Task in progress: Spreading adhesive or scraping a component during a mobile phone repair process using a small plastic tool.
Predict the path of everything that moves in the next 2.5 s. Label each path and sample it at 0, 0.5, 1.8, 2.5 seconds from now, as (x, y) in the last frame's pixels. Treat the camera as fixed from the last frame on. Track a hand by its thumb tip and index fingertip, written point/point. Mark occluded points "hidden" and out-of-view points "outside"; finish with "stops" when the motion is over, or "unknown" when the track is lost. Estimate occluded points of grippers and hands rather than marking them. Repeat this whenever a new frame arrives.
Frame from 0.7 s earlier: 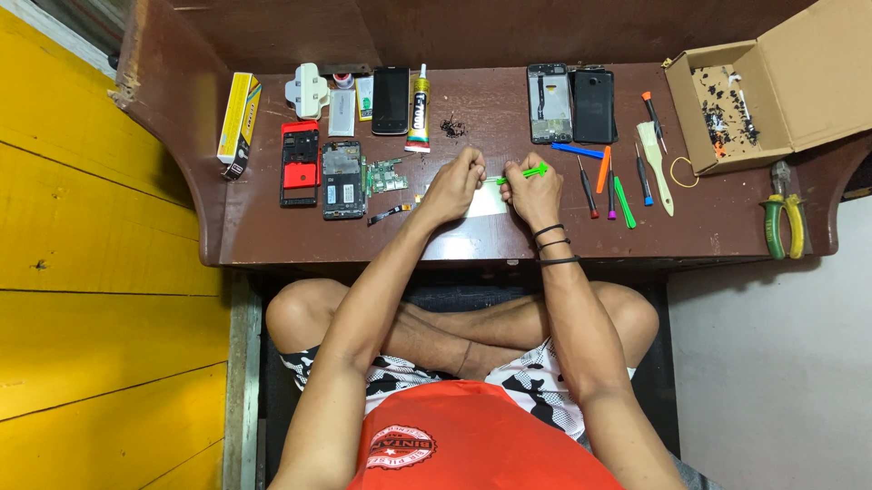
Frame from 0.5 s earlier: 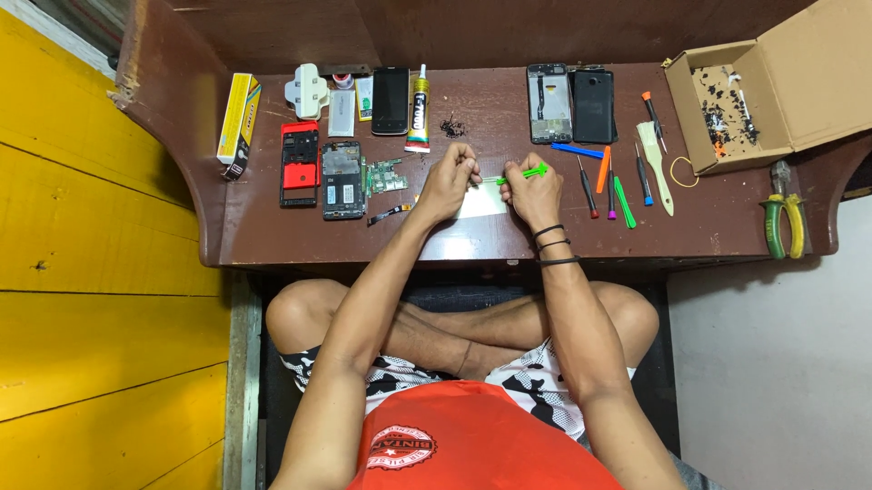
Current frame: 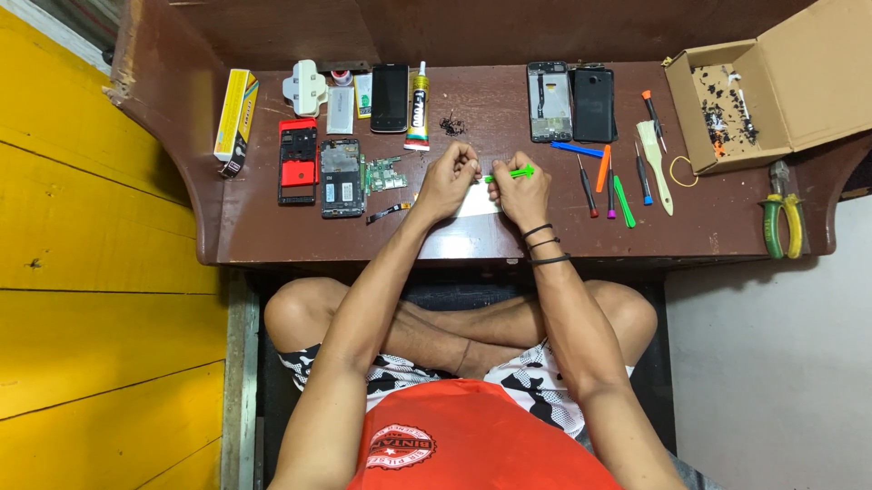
left hand: (472, 163)/(475, 161) (479, 177)/(482, 173) (465, 183)/(471, 171) (452, 185)/(454, 179)

